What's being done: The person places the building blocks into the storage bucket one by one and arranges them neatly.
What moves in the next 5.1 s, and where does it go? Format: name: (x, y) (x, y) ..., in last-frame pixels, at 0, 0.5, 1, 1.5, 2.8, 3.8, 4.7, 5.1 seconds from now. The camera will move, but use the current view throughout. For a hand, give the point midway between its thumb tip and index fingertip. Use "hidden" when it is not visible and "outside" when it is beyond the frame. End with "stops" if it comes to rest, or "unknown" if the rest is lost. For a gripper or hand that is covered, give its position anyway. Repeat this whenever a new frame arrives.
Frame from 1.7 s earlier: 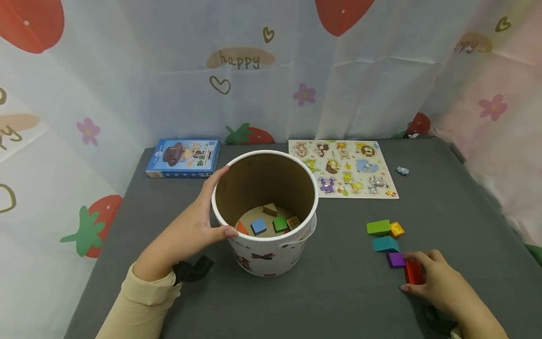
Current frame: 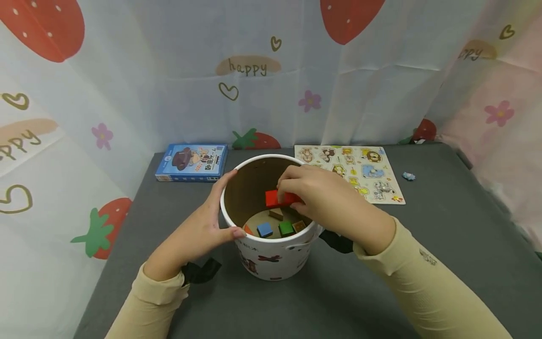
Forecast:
long red block: (279, 199) (269, 235) stops
purple block: (401, 264) (401, 264) (401, 264) (403, 264) (305, 194) hidden hidden hidden
teal triangular block: (390, 249) (390, 249) (390, 249) (390, 249) hidden hidden (394, 252) (382, 257)
right hand: (282, 203) (280, 197) (376, 211) (382, 259) (292, 196) (338, 194) (379, 250) (367, 253)

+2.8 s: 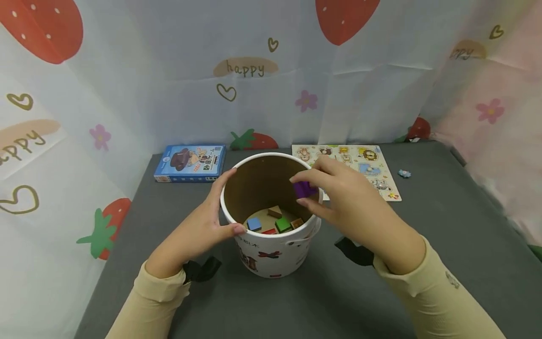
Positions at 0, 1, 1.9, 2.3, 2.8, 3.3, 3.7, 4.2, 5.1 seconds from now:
teal triangular block: hidden hidden (391, 248) (379, 252) (356, 194) (295, 186) (262, 211) stops
right hand: (291, 193) (336, 190) (377, 246) (365, 249) (348, 199) (285, 189) (273, 191) (325, 181) (386, 227)

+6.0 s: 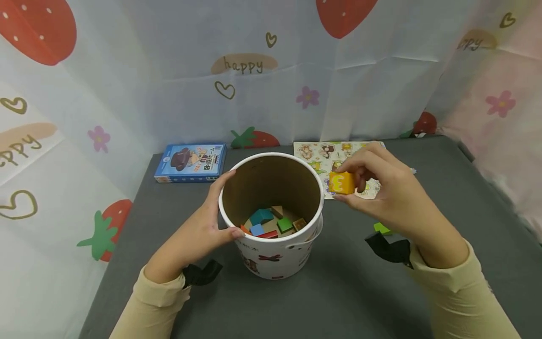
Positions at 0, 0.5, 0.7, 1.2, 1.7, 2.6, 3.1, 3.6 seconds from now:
yellow cube block: (341, 183) (276, 193) (276, 197) (254, 223) stops
lime green rectangular block: (382, 228) hidden hidden hidden (385, 225) (380, 207) (309, 184) (263, 225)
right hand: (331, 186) (271, 198) (268, 201) (298, 181) (367, 220) (361, 206) (299, 189) (273, 193)

